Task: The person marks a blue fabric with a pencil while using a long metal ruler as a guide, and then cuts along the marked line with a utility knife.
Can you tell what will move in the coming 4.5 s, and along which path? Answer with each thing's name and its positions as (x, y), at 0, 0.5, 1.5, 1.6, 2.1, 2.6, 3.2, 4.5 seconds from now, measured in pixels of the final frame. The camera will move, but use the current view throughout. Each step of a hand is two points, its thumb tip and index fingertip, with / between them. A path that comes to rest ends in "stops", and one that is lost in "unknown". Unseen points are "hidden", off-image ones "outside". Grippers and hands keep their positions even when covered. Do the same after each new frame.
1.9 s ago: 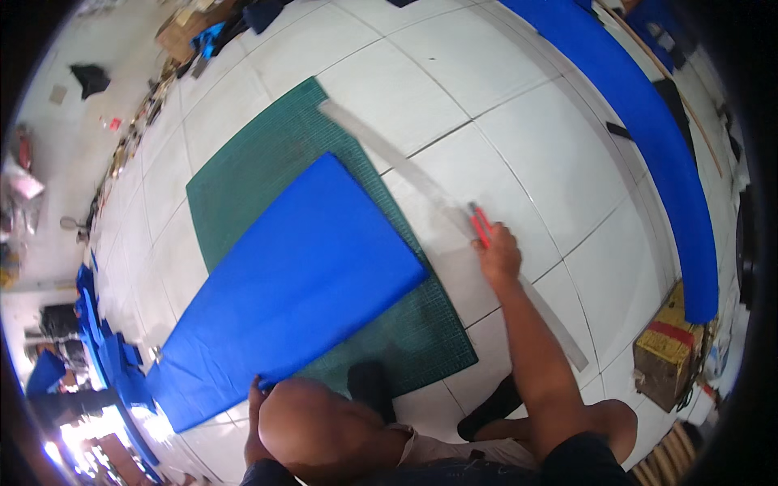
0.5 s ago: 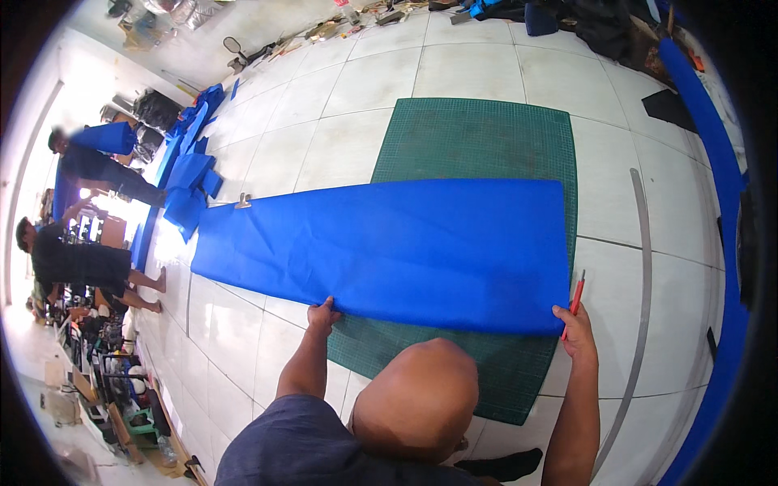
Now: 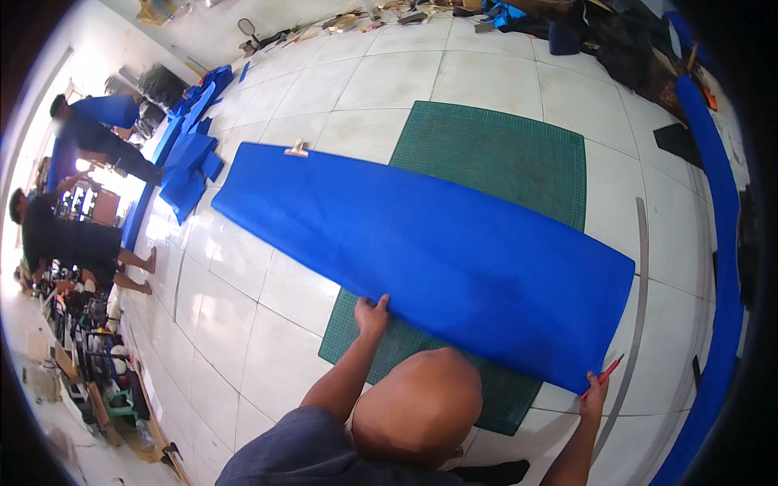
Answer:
folded blue fabric with clip: (432, 255) (450, 229) (450, 220) (449, 220) (443, 218) (449, 226) (427, 240) (428, 224)
long metal ruler: (639, 328) (639, 328) (644, 377) (650, 374) (655, 374) (651, 369) (650, 354) (637, 201)
red utility knife: (605, 373) (617, 346) (628, 420) (633, 419) (635, 407) (638, 410) (647, 410) (646, 230)
left hand: (386, 295)/(375, 297) (375, 270)/(371, 266) (368, 252)/(351, 242) (372, 248)/(351, 240) (375, 249)/(354, 236) (382, 255)/(361, 243) (354, 253)/(353, 259) (540, 328)/(555, 303)
right hand: (590, 374)/(597, 366) (600, 356)/(603, 353) (615, 422)/(619, 431) (621, 420)/(624, 429) (625, 412)/(630, 416) (625, 412)/(634, 418) (639, 405)/(644, 404) (619, 235)/(631, 235)

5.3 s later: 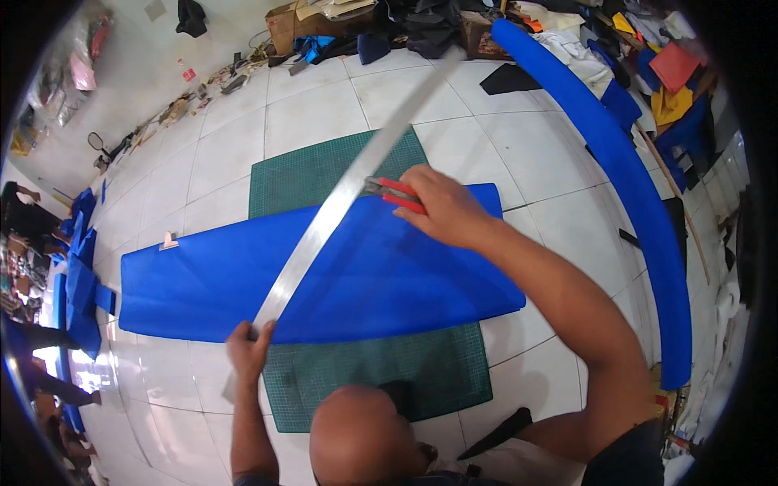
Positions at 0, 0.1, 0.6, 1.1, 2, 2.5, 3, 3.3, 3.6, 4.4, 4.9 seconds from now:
folded blue fabric with clip: (319, 273) (319, 273) (319, 273) (307, 274) (327, 285) (328, 291) (196, 298) stops
long metal ruler: (340, 200) (344, 241) (389, 297) (461, 280) (482, 282) stops
red utility knife: (397, 194) (413, 198) (502, 273) (537, 271) (519, 231) (504, 230) (535, 243) (510, 169) (519, 178) (556, 307) (575, 246)
left hand: (274, 320)/(257, 337) (269, 330)/(247, 343) (348, 304)/(330, 292) (232, 328)/(241, 342) (231, 352)/(236, 351) (221, 360)/(228, 362) (287, 374)/(256, 368) (296, 364)/(272, 358) (287, 356)/(271, 354) (249, 398)/(249, 405) (174, 418)/(197, 429)
right hand: (395, 218)/(410, 188) (416, 230)/(426, 194) (487, 296)/(502, 272) (528, 277)/(541, 276) (498, 245)/(506, 240) (486, 240)/(496, 236) (532, 253)/(543, 246) (514, 188)/(523, 175) (511, 193)/(526, 193) (551, 329)/(563, 316) (565, 277)/(568, 250)

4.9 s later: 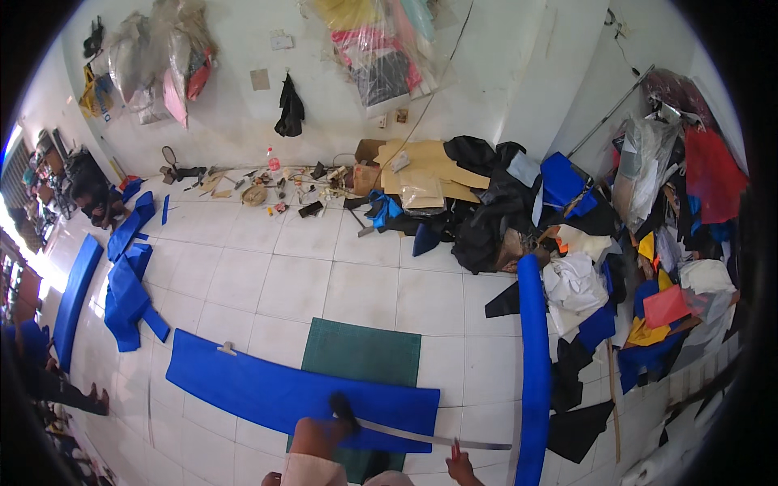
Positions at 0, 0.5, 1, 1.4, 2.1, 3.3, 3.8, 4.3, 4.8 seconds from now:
red utility knife: (456, 451) (361, 311) (298, 266) (318, 255) (313, 241) (312, 252) (274, 338) (284, 419) (246, 388)
left hand: (282, 471)/(282, 473) (278, 380)/(278, 386) (296, 269)/(307, 273) (325, 258)/(328, 261) (320, 240)/(322, 248) (316, 252)/(319, 259) (282, 340)/(287, 350) (290, 424)/(296, 431) (254, 394)/(259, 391)
right hand: (441, 462)/(454, 450) (362, 330)/(370, 318) (339, 243)/(338, 235) (410, 133)/(416, 132) (419, 114)/(426, 114) (422, 109)/(424, 111) (408, 204)/(412, 207) (396, 225)/(401, 228) (351, 393)/(349, 389)

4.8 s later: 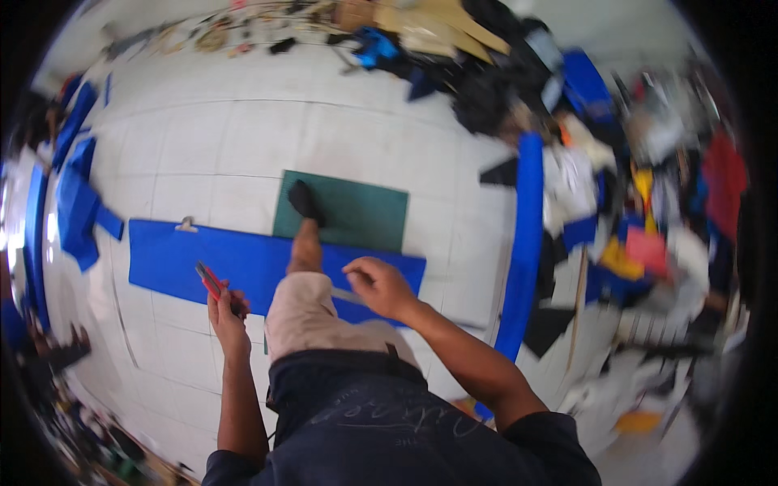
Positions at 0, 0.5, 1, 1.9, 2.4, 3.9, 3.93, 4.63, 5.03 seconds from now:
long metal ruler: (407, 313) (407, 313) (407, 313) (404, 318) (422, 322) (418, 323) stops
red utility knife: (212, 283) (366, 389) (413, 384) (414, 336) stops
left hand: (223, 290)/(229, 284) (368, 394)/(367, 383) (320, 355)/(317, 343) (353, 315)/(346, 299) (374, 330)/(377, 314) (326, 321)/(322, 307) (326, 321)/(321, 307) (331, 324)/(328, 310) (338, 326)/(337, 312)
right hand: (351, 275)/(348, 269) (362, 414)/(374, 399) (402, 394)/(411, 393) (419, 321)/(427, 317) (443, 319)/(451, 317) (419, 322)/(421, 318) (419, 322)/(421, 318) (421, 323)/(426, 319) (429, 323)/(433, 319)

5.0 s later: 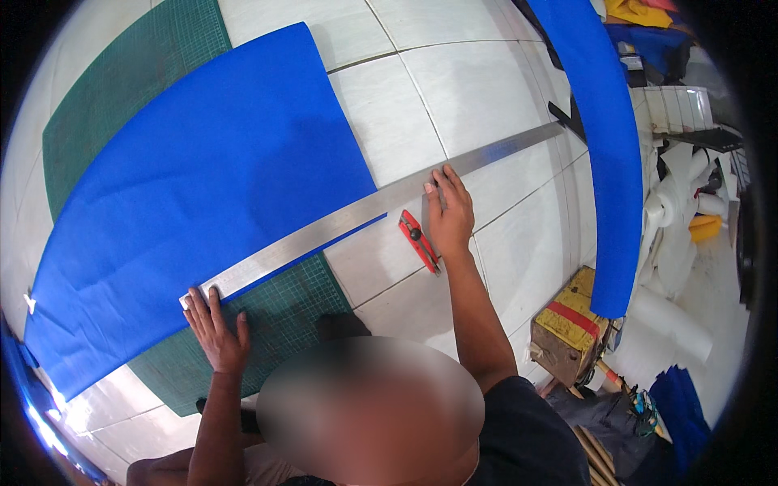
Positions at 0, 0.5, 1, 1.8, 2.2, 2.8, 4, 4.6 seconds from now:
long metal ruler: (383, 200) (388, 198) (385, 199) (360, 214) (338, 229) (330, 233) (319, 74) (336, 68)
thin pencil: hidden hidden hidden (271, 229) (189, 287) (185, 285) (408, 69) (397, 74)
left hand: (237, 313)/(209, 289) (238, 314)/(210, 288) (239, 313)/(210, 288) (264, 306)/(224, 279) (271, 304)/(232, 277) (272, 303)/(234, 276) (173, 182)/(148, 163) (167, 188)/(145, 166)
right hand: (430, 187)/(436, 174) (430, 187)/(437, 174) (430, 186)/(436, 173) (273, 222)/(267, 226) (187, 299)/(191, 293) (184, 295)/(188, 287) (397, 66)/(408, 57) (392, 71)/(404, 58)

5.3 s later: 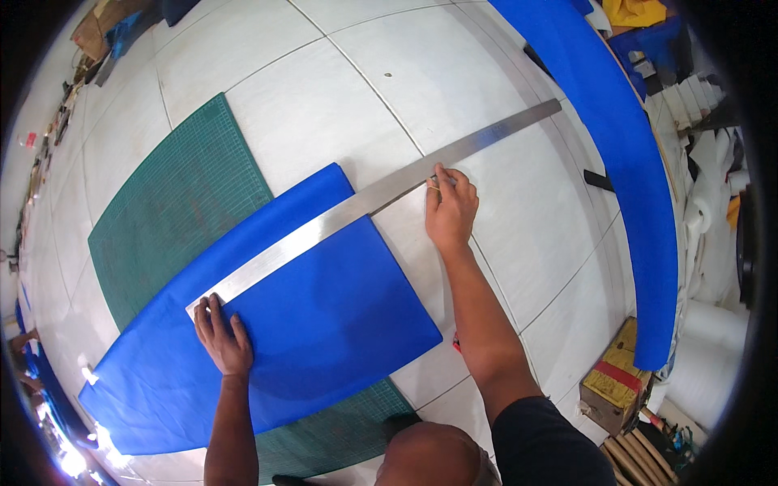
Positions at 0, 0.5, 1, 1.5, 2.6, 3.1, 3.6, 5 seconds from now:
long metal ruler: (379, 193) (361, 204) (324, 225) (306, 239) (225, 305) (216, 312) (213, 307) (178, 336)
thin pencil: (434, 186) (447, 184) (184, 290) (181, 300) (264, 293) (228, 270) (263, 299) (134, 341)
left hand: (233, 317)/(211, 297) (239, 313)/(216, 293) (250, 308)/(225, 291) (251, 307)/(228, 291) (165, 444)/(157, 434) (159, 384)/(144, 375) (165, 378)/(147, 366) (167, 373)/(145, 363)
right hand: (432, 183)/(439, 167) (441, 179)/(439, 163) (181, 297)/(185, 294) (183, 309)/(189, 300) (271, 311)/(268, 304) (223, 283)/(223, 276) (256, 305)/(252, 285) (133, 350)/(134, 340)

